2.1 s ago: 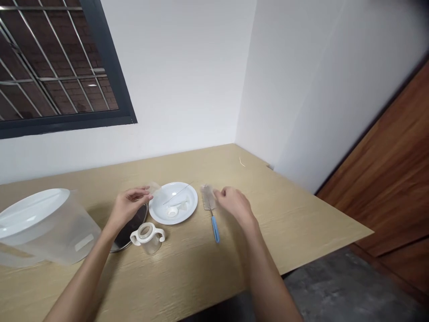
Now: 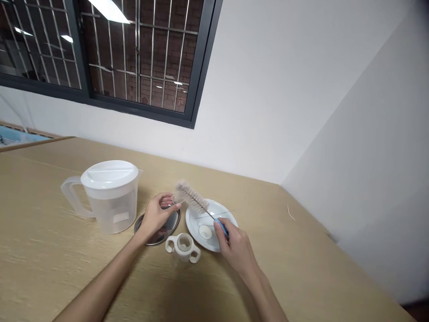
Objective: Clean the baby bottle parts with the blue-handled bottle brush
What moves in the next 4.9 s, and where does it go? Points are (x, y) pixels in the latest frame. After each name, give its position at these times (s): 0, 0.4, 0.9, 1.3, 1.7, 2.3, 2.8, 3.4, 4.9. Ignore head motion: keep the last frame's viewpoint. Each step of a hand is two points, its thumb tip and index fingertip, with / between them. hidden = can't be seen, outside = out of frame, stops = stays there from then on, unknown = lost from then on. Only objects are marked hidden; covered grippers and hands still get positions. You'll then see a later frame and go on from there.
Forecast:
blue-handled bottle brush: (205, 210) (210, 213) (212, 214) (220, 209) (223, 208) (219, 210) stops
left hand: (180, 206)/(173, 196) (182, 207)/(174, 197) (181, 207)/(174, 196) (182, 207)/(175, 195) (180, 205)/(177, 194) (179, 202)/(174, 192) (175, 195)/(177, 198) (172, 195)/(176, 194) (179, 207)/(169, 189)
right hand: (218, 226)/(216, 224) (223, 231)/(220, 227) (224, 232)/(220, 227) (229, 228)/(228, 224) (231, 228)/(230, 224) (229, 231)/(228, 225) stops

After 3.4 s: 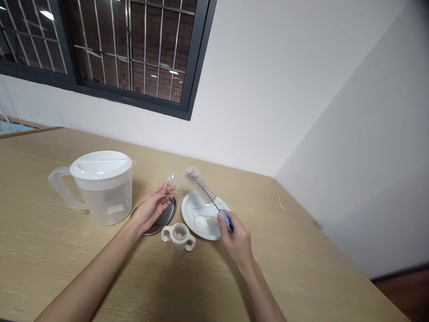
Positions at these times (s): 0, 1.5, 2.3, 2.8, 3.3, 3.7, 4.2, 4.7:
clear plastic bottle cap: (172, 182) (173, 191) (174, 191) (175, 192) (175, 190) (173, 188) (170, 181) (172, 182)
left hand: (167, 186)/(171, 184) (174, 197)/(164, 180) (174, 198)/(165, 180) (174, 199)/(166, 181) (173, 198)/(166, 181) (174, 194)/(163, 179) (166, 185)/(165, 181) (166, 184)/(168, 187)

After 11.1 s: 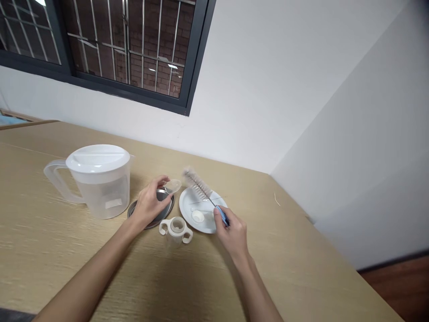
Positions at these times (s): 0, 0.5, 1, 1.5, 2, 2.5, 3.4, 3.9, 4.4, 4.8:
clear plastic bottle cap: (172, 187) (174, 188) (173, 186) (168, 177) (167, 173) (167, 175) (171, 178) (171, 182) (171, 186) (172, 188)
left hand: (170, 195)/(167, 178) (173, 197)/(170, 182) (173, 196)/(168, 180) (162, 179)/(163, 178) (159, 176)/(163, 178) (161, 179)/(164, 177) (164, 181)/(166, 181) (167, 184)/(166, 184) (174, 194)/(165, 176) (174, 195)/(167, 177)

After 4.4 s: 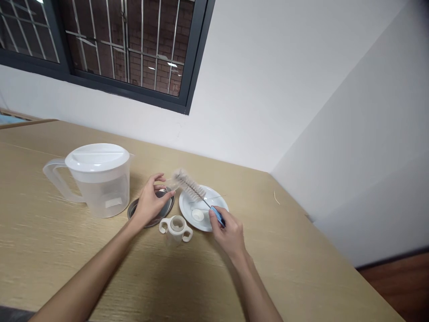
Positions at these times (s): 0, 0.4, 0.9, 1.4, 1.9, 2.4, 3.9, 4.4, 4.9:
clear plastic bottle cap: (171, 185) (172, 186) (172, 183) (171, 177) (166, 175) (170, 180) (170, 177) (170, 172) (166, 174)
left hand: (174, 193)/(164, 175) (173, 193)/(166, 176) (173, 190)/(165, 176) (163, 178)/(165, 178) (159, 176)/(166, 180) (164, 181)/(166, 180) (164, 179)/(166, 180) stops

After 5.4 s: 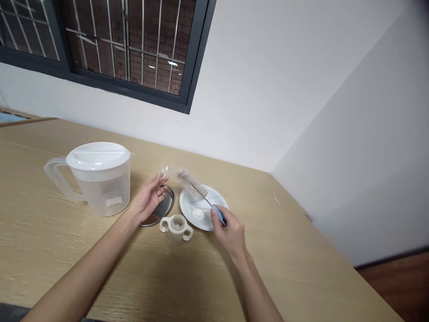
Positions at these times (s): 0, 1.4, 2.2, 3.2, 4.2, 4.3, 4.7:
blue-handled bottle brush: (204, 197) (205, 195) (212, 193) (208, 196) stops
clear plastic bottle cap: (166, 172) (170, 173) (173, 179) (172, 184) (173, 182) stops
left hand: (161, 176)/(163, 176) (165, 180)/(163, 176) (171, 187)/(165, 172) (173, 192)/(167, 175) (174, 193)/(165, 174) (173, 192)/(164, 174) (173, 188)/(164, 172)

